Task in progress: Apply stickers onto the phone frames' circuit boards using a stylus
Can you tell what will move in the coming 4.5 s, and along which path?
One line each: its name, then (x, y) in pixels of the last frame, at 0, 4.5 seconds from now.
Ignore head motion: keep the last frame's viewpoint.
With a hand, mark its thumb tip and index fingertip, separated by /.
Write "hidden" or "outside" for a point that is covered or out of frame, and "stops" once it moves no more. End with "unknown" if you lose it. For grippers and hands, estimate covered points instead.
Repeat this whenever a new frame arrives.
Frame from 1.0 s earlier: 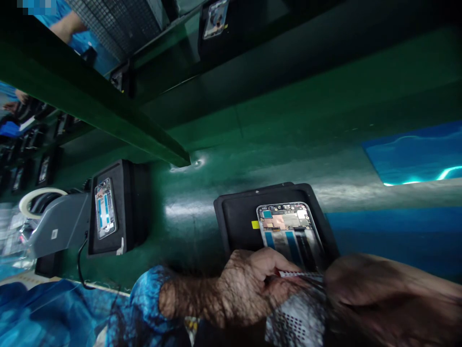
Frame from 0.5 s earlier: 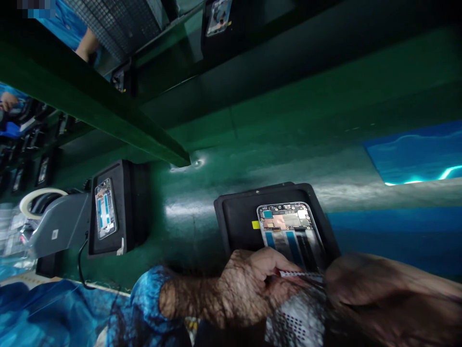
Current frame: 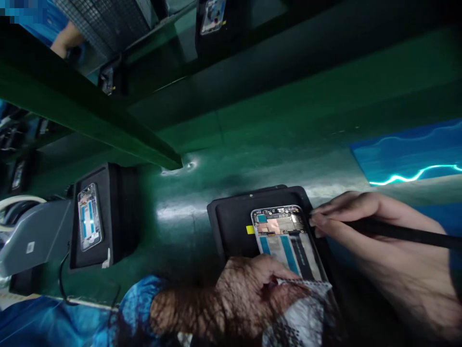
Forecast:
white sticker sheet with black dots: (302, 310) (280, 292)
left hand: (299, 291)/(295, 282) (272, 281)/(279, 269)

